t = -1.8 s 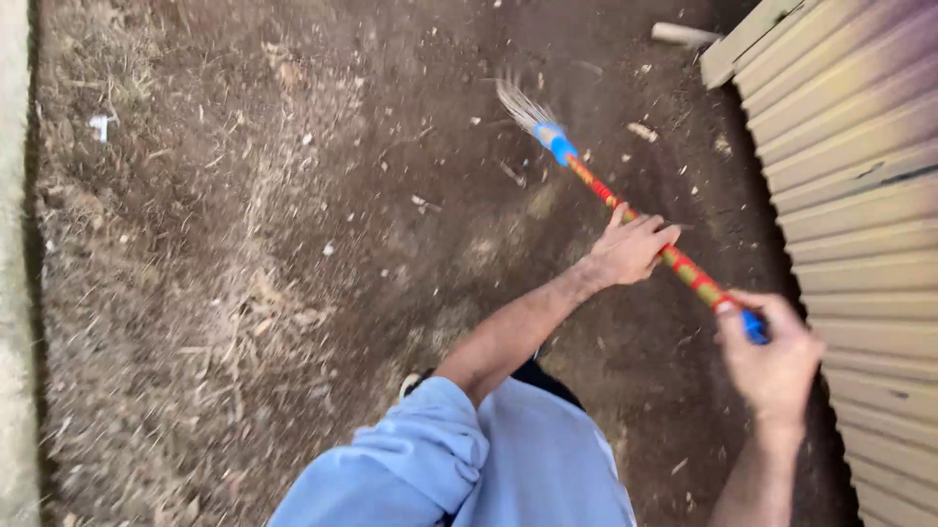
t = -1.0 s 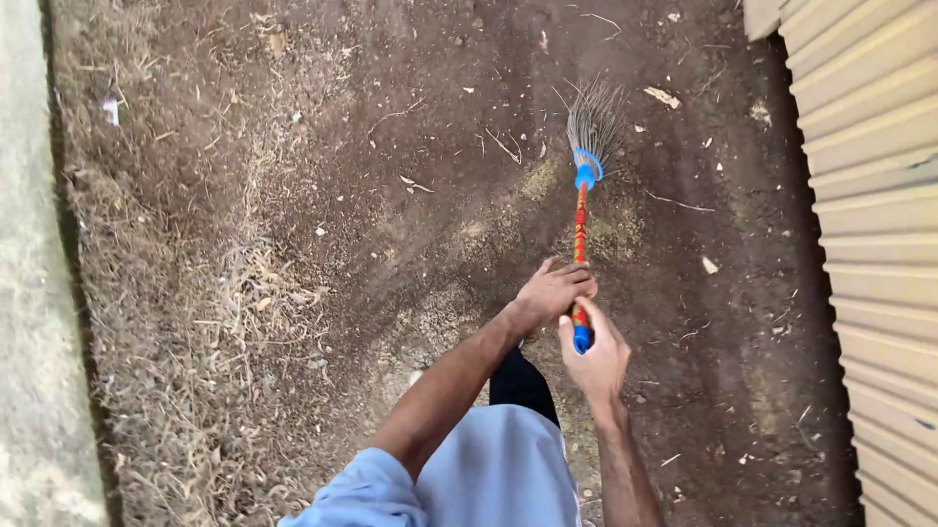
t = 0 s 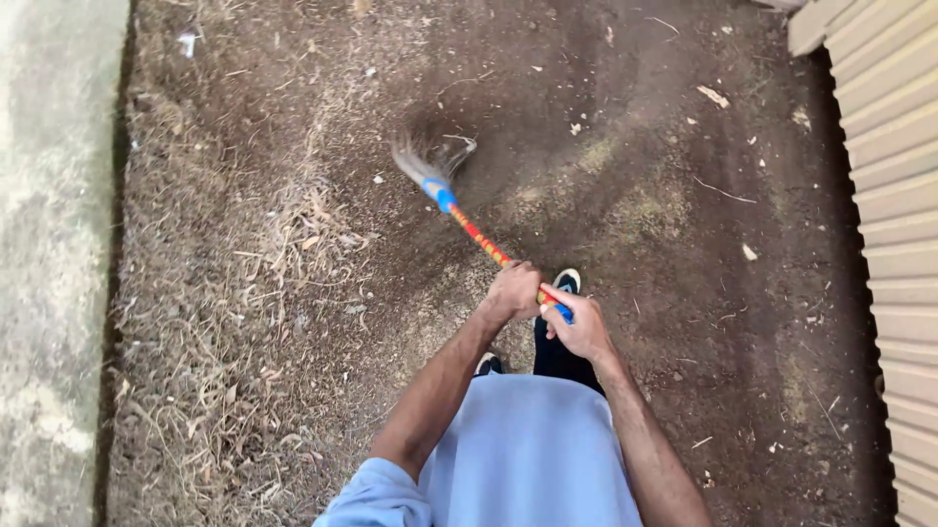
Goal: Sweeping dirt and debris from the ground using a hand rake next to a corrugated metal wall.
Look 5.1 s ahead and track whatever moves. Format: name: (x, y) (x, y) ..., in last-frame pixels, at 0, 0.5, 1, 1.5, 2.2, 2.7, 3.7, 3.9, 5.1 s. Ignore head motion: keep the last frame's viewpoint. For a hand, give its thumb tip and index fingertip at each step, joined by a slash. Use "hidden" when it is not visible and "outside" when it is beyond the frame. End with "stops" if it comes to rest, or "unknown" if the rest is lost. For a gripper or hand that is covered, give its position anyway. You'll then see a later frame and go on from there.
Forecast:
stick broom with red and yellow handle and blue collar: (469, 227) (484, 265) (714, 331) (691, 367) (589, 354) (589, 359) (724, 191) (804, 86) (831, 10)
left hand: (545, 299)/(537, 296) (603, 345)/(596, 334) (698, 427)/(713, 424) (676, 457)/(689, 446) (607, 425)/(617, 411) (641, 420)/(643, 403) (807, 250)/(788, 229) (835, 174)/(854, 143) (901, 80)/(892, 68)
right hand: (544, 311)/(540, 287) (622, 347)/(611, 337) (690, 457)/(712, 443) (668, 474)/(687, 454) (615, 477)/(626, 435) (659, 447)/(677, 404) outside outside outside

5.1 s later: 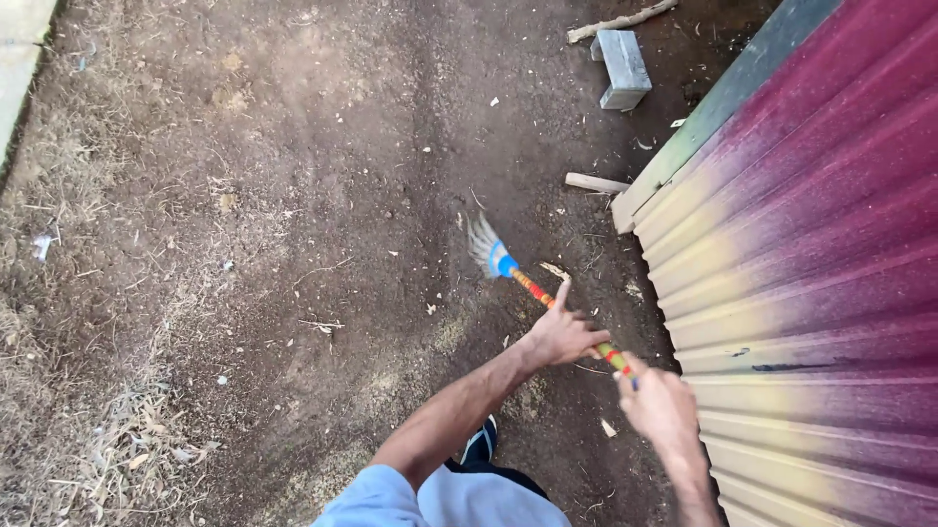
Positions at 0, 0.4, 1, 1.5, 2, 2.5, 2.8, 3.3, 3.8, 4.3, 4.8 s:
stick broom with red and yellow handle and blue collar: (536, 291) (558, 247) (535, 305) (414, 360) (281, 507) (388, 425) (414, 443) (306, 514) (330, 507) (429, 480) outside
left hand: (604, 356)/(602, 337) (585, 345)/(597, 334) (570, 387)/(576, 376) (482, 420)/(484, 407) (392, 500)/(389, 488) (492, 504)/(493, 477) (494, 512)/(500, 487) outside outside/(443, 520) outside outside
right hand: (623, 375)/(625, 353) (596, 383)/(599, 382) (570, 413)/(582, 390) (482, 450)/(480, 427) outside/(389, 514) outside outside outside outside outside outside

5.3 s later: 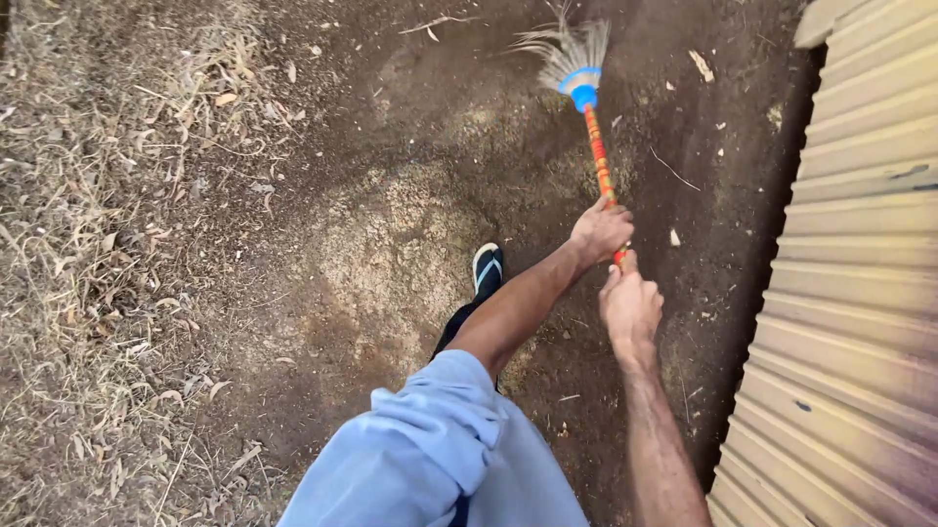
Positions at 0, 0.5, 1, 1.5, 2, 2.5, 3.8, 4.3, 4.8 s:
stick broom with red and yellow handle and blue collar: (596, 146) (415, 193) (473, 180) (549, 121) (531, 142) (439, 215) (375, 208) (319, 162) (274, 89)
left hand: (612, 245)/(624, 238) (482, 263)/(485, 253) (552, 247)/(550, 235) (597, 209)/(598, 210) (565, 240)/(567, 239) (493, 272)/(499, 260) (459, 206)/(455, 194) (445, 177)/(440, 166) (407, 110)/(401, 98)
right hand: (616, 273)/(621, 258) (496, 279)/(495, 261) (572, 258)/(571, 242) (613, 230)/(617, 219) (585, 263)/(588, 259) (516, 312)/(517, 289) (479, 213)/(480, 202) (514, 159)/(500, 155) (513, 61)/(507, 67)

